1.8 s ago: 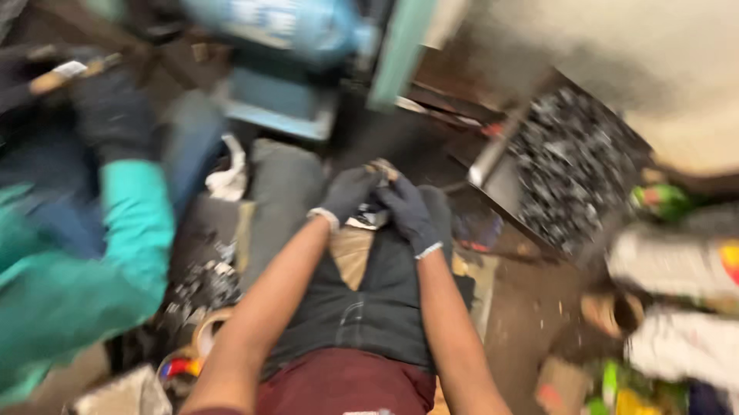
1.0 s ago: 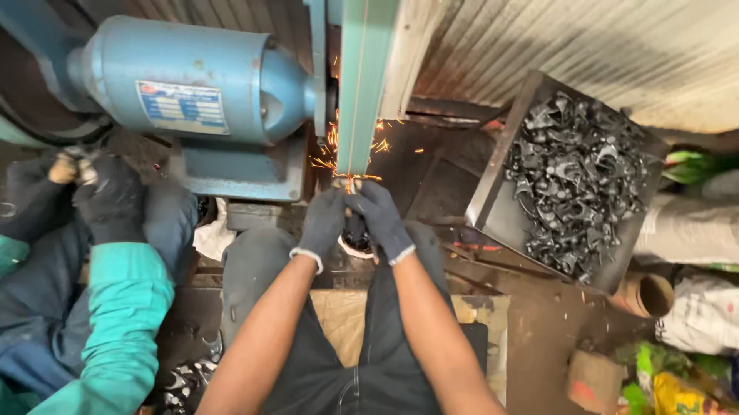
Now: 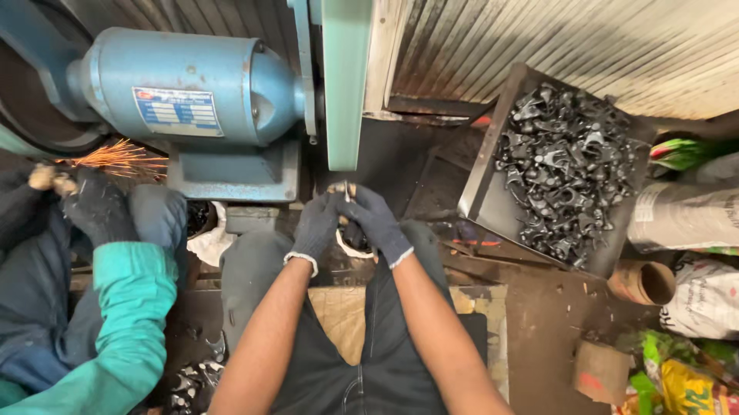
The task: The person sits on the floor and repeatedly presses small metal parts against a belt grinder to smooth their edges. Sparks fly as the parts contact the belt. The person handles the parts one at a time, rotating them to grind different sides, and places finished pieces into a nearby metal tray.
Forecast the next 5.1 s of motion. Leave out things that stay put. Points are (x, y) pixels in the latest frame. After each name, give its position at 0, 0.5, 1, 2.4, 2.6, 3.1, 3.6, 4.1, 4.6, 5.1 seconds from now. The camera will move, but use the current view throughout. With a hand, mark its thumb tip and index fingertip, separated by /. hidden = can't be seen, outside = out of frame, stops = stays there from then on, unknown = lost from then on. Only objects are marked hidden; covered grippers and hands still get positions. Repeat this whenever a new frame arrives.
small forked metal part: (346, 191) (355, 195) (361, 170) hidden hidden hidden hidden hidden hidden hidden
small forked metal part: hidden hidden hidden (372, 227) (362, 225) (327, 182) (380, 188) (349, 175) (358, 193) (341, 177)
left hand: (339, 192)/(343, 201) (345, 195)/(346, 202) (350, 195)/(356, 196) (368, 237)/(365, 205) (355, 232)/(353, 214) (324, 187)/(314, 197) (362, 189)/(359, 195) (348, 186)/(344, 192) (358, 199)/(350, 192) (333, 179)/(336, 184)
right hand: (344, 205)/(337, 190) (352, 209)/(351, 187) (365, 163)/(365, 152) (369, 238)/(379, 218) (369, 238)/(366, 227) (333, 190)/(330, 195) (379, 198)/(376, 188) (362, 179)/(357, 177) (365, 204)/(362, 193) (347, 182)/(344, 179)

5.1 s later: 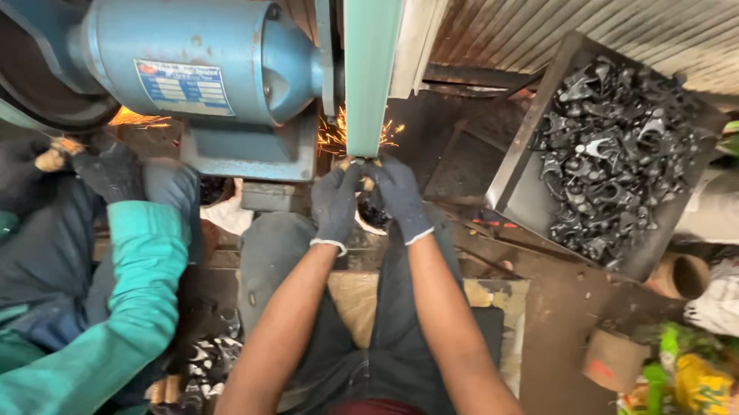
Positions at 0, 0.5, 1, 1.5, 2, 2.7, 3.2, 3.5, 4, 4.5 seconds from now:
small forked metal part: (363, 161) (374, 158) (363, 174) (369, 158) (387, 157) (379, 184) (366, 156) (374, 172) (371, 160) (367, 154)
left hand: (355, 164)/(357, 169) (370, 169)/(365, 178) (355, 173)/(350, 172) (367, 165)/(360, 170) (378, 165)/(374, 171) (368, 182)/(375, 185) (357, 170)/(357, 172) (367, 169)/(358, 175) (365, 163)/(360, 172) (357, 165)/(363, 175)
right hand: (369, 166)/(366, 163) (385, 170)/(381, 167) (377, 177)/(373, 179) (380, 166)/(377, 162) (399, 156)/(394, 156) (372, 210)/(369, 175) (361, 161)/(357, 159) (369, 189)/(364, 164) (366, 186)/(363, 159) (363, 159)/(357, 152)

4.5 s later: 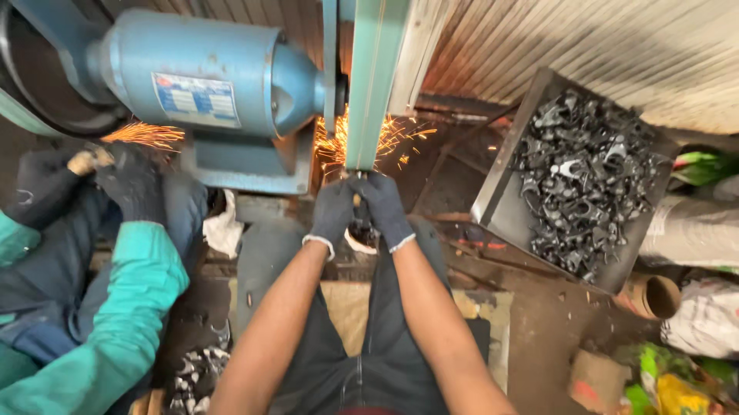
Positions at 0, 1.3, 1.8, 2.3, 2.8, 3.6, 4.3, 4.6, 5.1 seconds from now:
small forked metal part: hidden hidden hidden (506, 204) (456, 211) (372, 187) (400, 180) (356, 179) (400, 186)
left hand: (348, 185)/(354, 196) (377, 219)/(369, 213) (393, 230)/(388, 229) (393, 243)/(381, 242) (399, 244)/(394, 210) (368, 204)/(356, 201) (374, 184)/(372, 187) (358, 178)/(350, 190) (379, 191)/(366, 195)
right hand: (354, 180)/(348, 173) (510, 169)/(522, 151) (500, 196)/(523, 194) (498, 207)/(515, 195) (444, 225)/(454, 203) (380, 199)/(372, 196) (397, 194)/(395, 185) (366, 189)/(360, 184) (400, 194)/(399, 181)

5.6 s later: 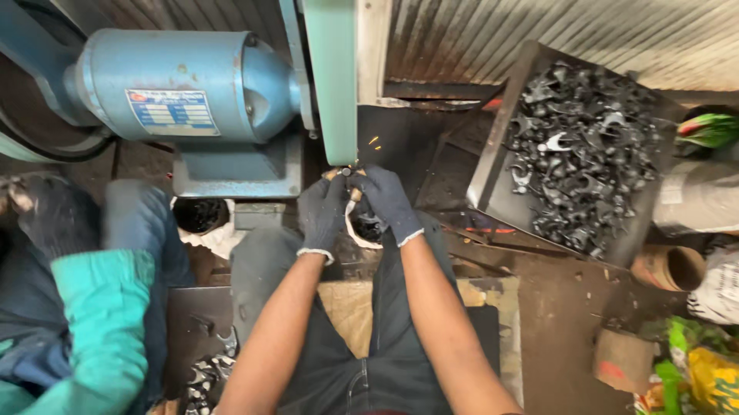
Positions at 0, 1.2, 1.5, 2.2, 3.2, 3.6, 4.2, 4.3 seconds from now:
small forked metal part: (350, 173) (350, 188) (342, 174) (357, 173) (356, 191) (349, 175) stops
left hand: (339, 178)/(341, 185) (343, 192)/(338, 191) (334, 185)/(327, 193) (356, 177)/(350, 191) (348, 195)/(353, 203) (336, 183)/(345, 196) (338, 180)/(336, 191) (341, 179)/(338, 187)
right hand: (355, 182)/(353, 177) (358, 192)/(357, 197) (351, 180)/(349, 183) (368, 168)/(365, 167) (349, 214)/(344, 188) (348, 183)/(340, 173) (344, 184)/(342, 173) (350, 194)/(345, 171)

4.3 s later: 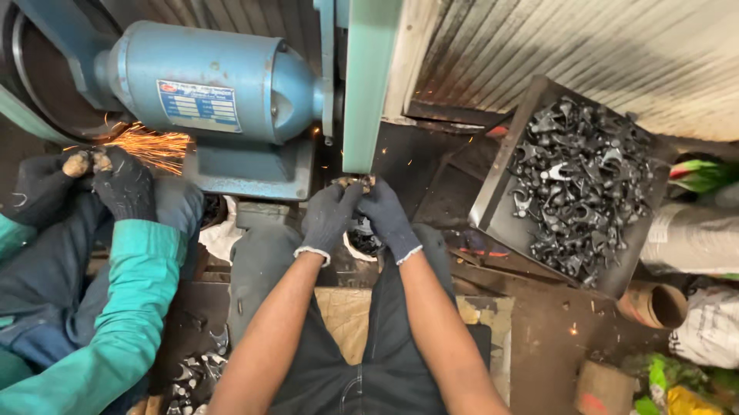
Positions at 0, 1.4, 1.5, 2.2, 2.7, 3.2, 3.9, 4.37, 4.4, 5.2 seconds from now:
small forked metal part: (358, 182) (377, 175) (379, 174) hidden hidden hidden hidden hidden hidden hidden
small forked metal part: (522, 203) (522, 203) (522, 203) (525, 194) (385, 229) (372, 203) (386, 182) (378, 199) (376, 199) (367, 183)
left hand: (350, 187)/(345, 195) (365, 197)/(372, 197) (365, 195)/(374, 196) (393, 237)/(385, 234) (377, 223)/(381, 206) (364, 214)/(352, 205) (367, 188)/(362, 198) (372, 203)/(355, 208) (372, 203)/(357, 207) (364, 184)/(359, 194)
right hand: (357, 203)/(354, 179) (383, 166)/(384, 154) (382, 171)/(382, 159) (521, 193)/(530, 179) (395, 227)/(391, 217) (374, 208)/(365, 206) (390, 191)/(386, 183) (383, 203)/(388, 189) (380, 205)/(384, 192) (370, 193)/(366, 194)

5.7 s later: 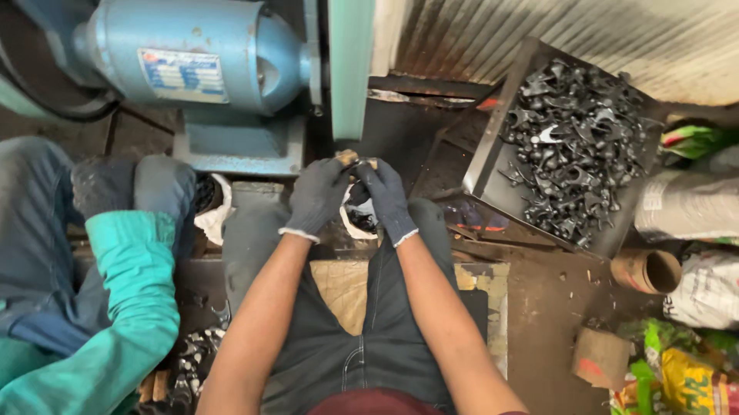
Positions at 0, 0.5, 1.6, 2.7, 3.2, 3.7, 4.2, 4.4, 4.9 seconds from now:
small forked metal part: (356, 165) (345, 153) (356, 173) (356, 163) (357, 164) (352, 153) (377, 150) (370, 140) hidden
left hand: (349, 173)/(350, 161) (339, 158)/(334, 166) (349, 166)/(343, 164) (350, 166)/(349, 172) (352, 163)/(352, 173) (343, 162)/(351, 170) (356, 163)/(354, 174) (360, 165)/(366, 159) (374, 190)/(366, 190)
right hand: (362, 169)/(357, 167) (352, 160)/(349, 163) (353, 188)/(360, 164) (353, 178)/(349, 159) (352, 186)/(347, 159) (345, 166)/(342, 156) (372, 158)/(379, 138) (373, 132)/(375, 122) (489, 166)/(497, 152)

